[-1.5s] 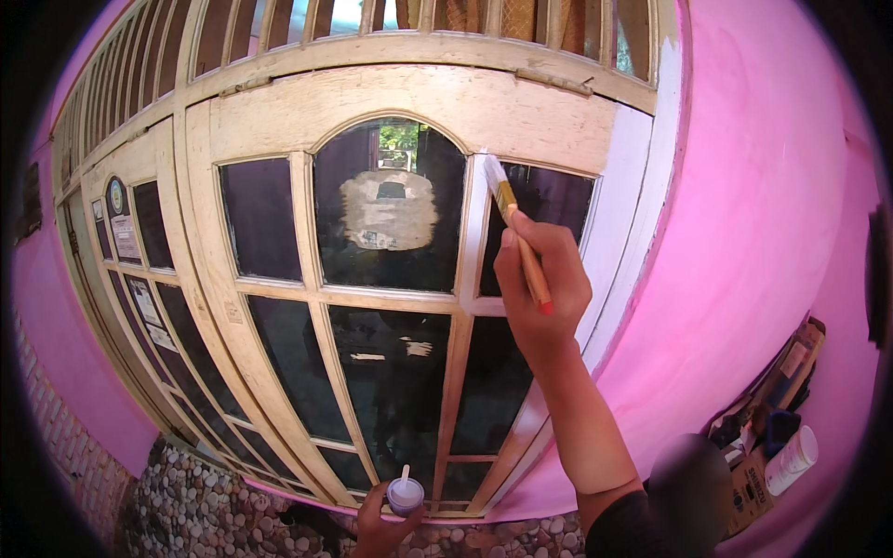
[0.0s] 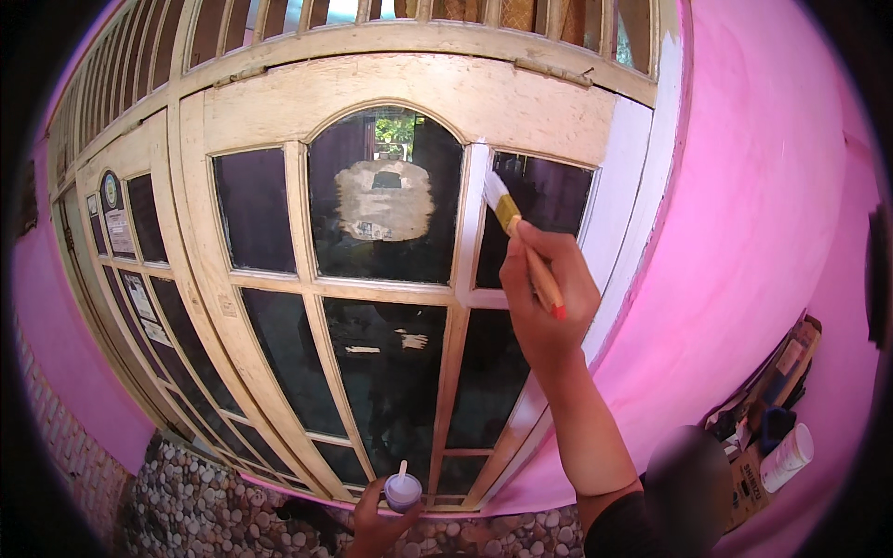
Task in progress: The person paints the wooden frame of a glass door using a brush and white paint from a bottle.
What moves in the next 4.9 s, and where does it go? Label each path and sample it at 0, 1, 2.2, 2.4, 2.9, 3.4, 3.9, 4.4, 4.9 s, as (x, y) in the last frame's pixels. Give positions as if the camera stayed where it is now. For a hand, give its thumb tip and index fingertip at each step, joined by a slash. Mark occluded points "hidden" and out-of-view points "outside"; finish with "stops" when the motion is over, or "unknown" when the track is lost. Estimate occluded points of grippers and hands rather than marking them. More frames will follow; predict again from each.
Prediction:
wooden paintbrush with red tip: (526, 246) (521, 274) (506, 309) (526, 284) (543, 342) (457, 467) (458, 456) (488, 439) (521, 415)
small paint cup with stir stick: (402, 492) (405, 492) (405, 494) (402, 494) (407, 490) (417, 484) (416, 480) (432, 472) (450, 471)
left hand: (420, 504)/(392, 477) (420, 506)/(396, 483) (421, 508)/(397, 483) (419, 509)/(395, 485) (427, 506)/(395, 475) (433, 500)/(406, 467) (433, 497)/(404, 463) (448, 489)/(422, 456) (470, 486)/(441, 460)
right hand: (511, 247)/(523, 229) (508, 274)/(520, 258) (495, 309)/(502, 290) (515, 286)/(525, 269) (540, 348)/(544, 336) (455, 470)/(454, 463) (455, 458)/(455, 453) (496, 420)/(499, 429) (531, 408)/(531, 412)

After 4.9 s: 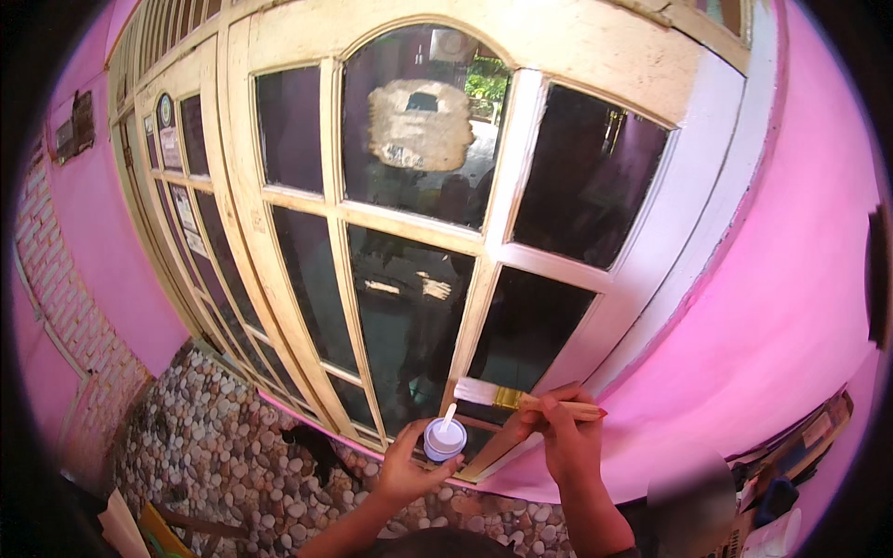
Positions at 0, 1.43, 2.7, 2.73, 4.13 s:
wooden paintbrush with red tip: (532, 402) (557, 263) (532, 301) (532, 303) (528, 320)
small paint cup with stir stick: (444, 439) (394, 433) stops
left hand: (459, 461)/(439, 424) (406, 453)/(391, 419) stops
right hand: (545, 396)/(544, 401) (542, 269)/(558, 256) (518, 305)/(536, 287) (520, 307)/(537, 290) (517, 318)/(531, 301)

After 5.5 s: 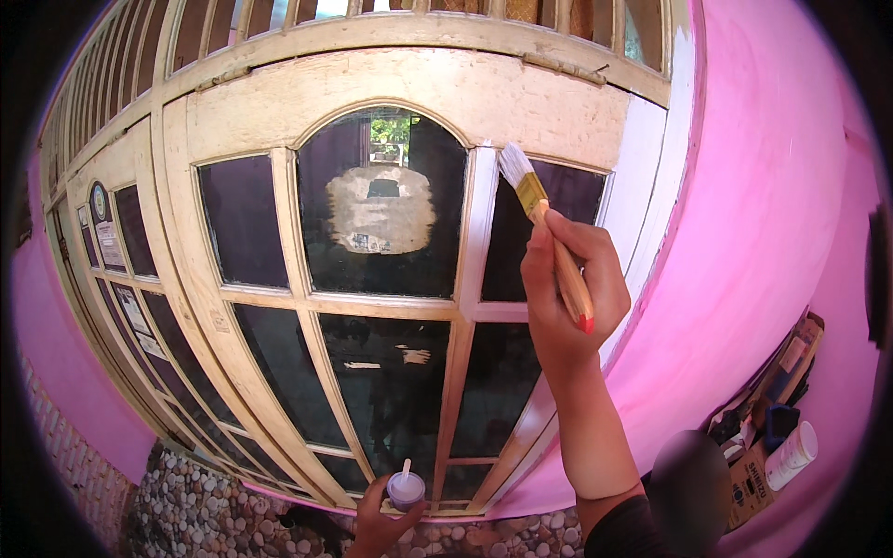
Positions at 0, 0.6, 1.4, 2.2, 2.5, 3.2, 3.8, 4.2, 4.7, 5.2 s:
wooden paintbrush with red tip: (548, 237) (536, 235) (544, 246) (542, 257) (547, 232) (540, 249) (551, 238) (531, 298) (523, 332) (522, 348)
right hand: (533, 233)/(547, 220) (525, 235)/(539, 219) (528, 239)/(540, 225) (529, 246)/(539, 237) (531, 234)/(545, 223) (527, 245)/(541, 235) (534, 236)/(545, 226) (522, 292)/(534, 285) (511, 332)/(524, 317) (511, 353)/(521, 338)

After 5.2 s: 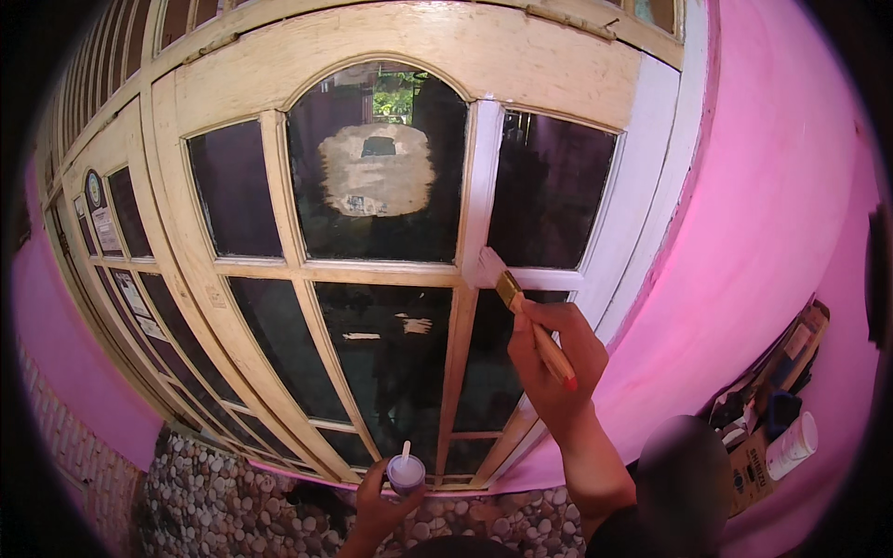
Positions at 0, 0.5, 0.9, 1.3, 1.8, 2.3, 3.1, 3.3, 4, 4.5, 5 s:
wooden paintbrush with red tip: (529, 317) (518, 341) (513, 345) (514, 338) (514, 340) (513, 344) (500, 368) (502, 343) (493, 378) (498, 379) (534, 393)
right hand: (516, 322)/(527, 306) (513, 343)/(523, 328) (508, 348)/(520, 336) (507, 344)/(519, 332) (506, 348)/(518, 340) (503, 349)/(515, 342) (500, 373)/(499, 357) (499, 356)/(498, 338) (493, 387)/(491, 370) (497, 388)/(497, 371) (527, 399)/(533, 388)

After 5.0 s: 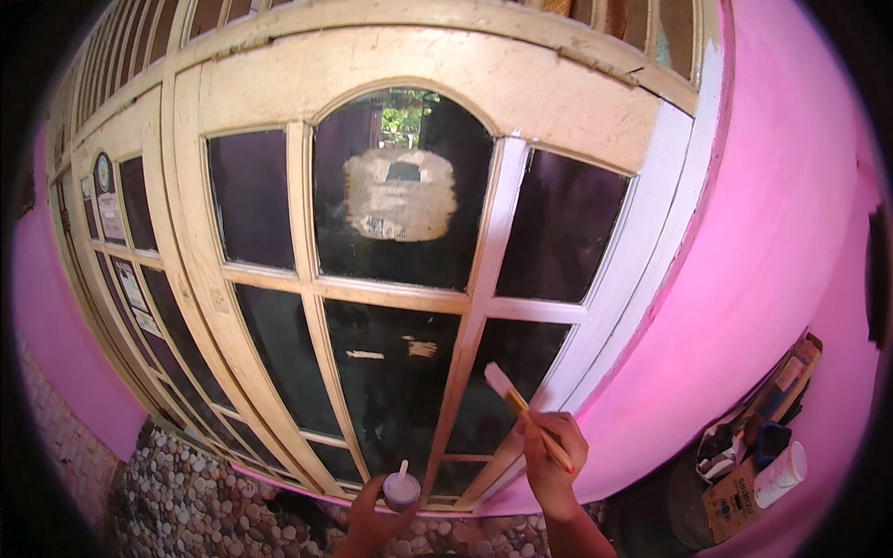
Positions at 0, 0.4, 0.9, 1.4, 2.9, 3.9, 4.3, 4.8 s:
wooden paintbrush with red tip: (532, 420) (533, 457) (541, 470) (554, 467) (519, 466) (534, 427) (637, 298) (641, 164)
small paint cup with stir stick: (400, 491) (422, 493) (457, 493) (475, 492) (464, 481) (446, 465) (436, 473) (416, 479)
left hand: (417, 507)/(395, 480) (437, 506)/(411, 476) (474, 507)/(445, 480) (494, 503)/(462, 480) (484, 494)/(455, 465) (465, 482)/(438, 450) (455, 489)/(426, 458) (434, 493)/(408, 466)
right hand: (525, 425)/(531, 415) (541, 460)/(536, 454) (547, 471)/(534, 464) (561, 470)/(555, 465) (515, 469)/(516, 461) (554, 414)/(548, 422) (663, 306)/(649, 304) (652, 166)/(643, 159)

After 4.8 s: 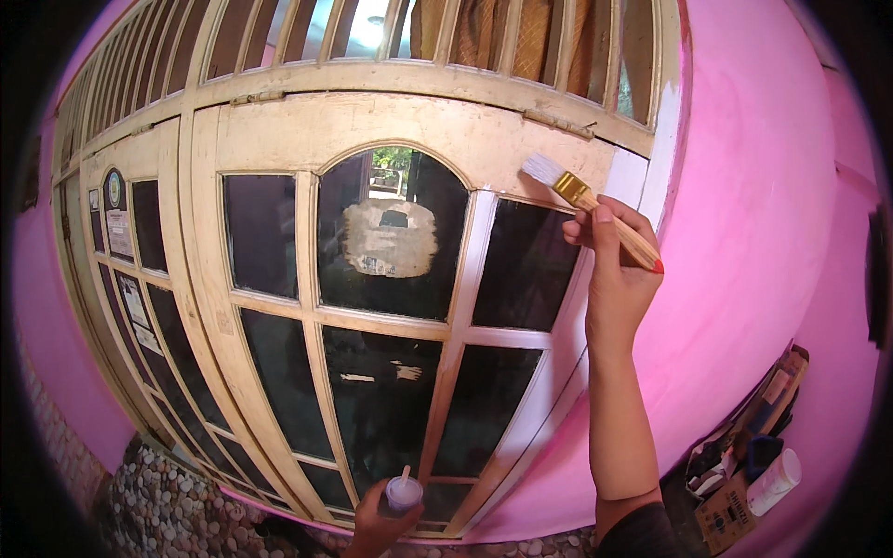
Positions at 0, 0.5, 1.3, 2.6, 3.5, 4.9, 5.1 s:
wooden paintbrush with red tip: (593, 206) (656, 209) (670, 198) (644, 201) (653, 190) (646, 204) (623, 223)
right hand: (601, 208)/(596, 202) (654, 212)/(655, 200) (667, 195)/(665, 189) (636, 213)/(639, 190) (644, 203)/(647, 180) (637, 217)/(640, 192) (622, 239)/(621, 214)

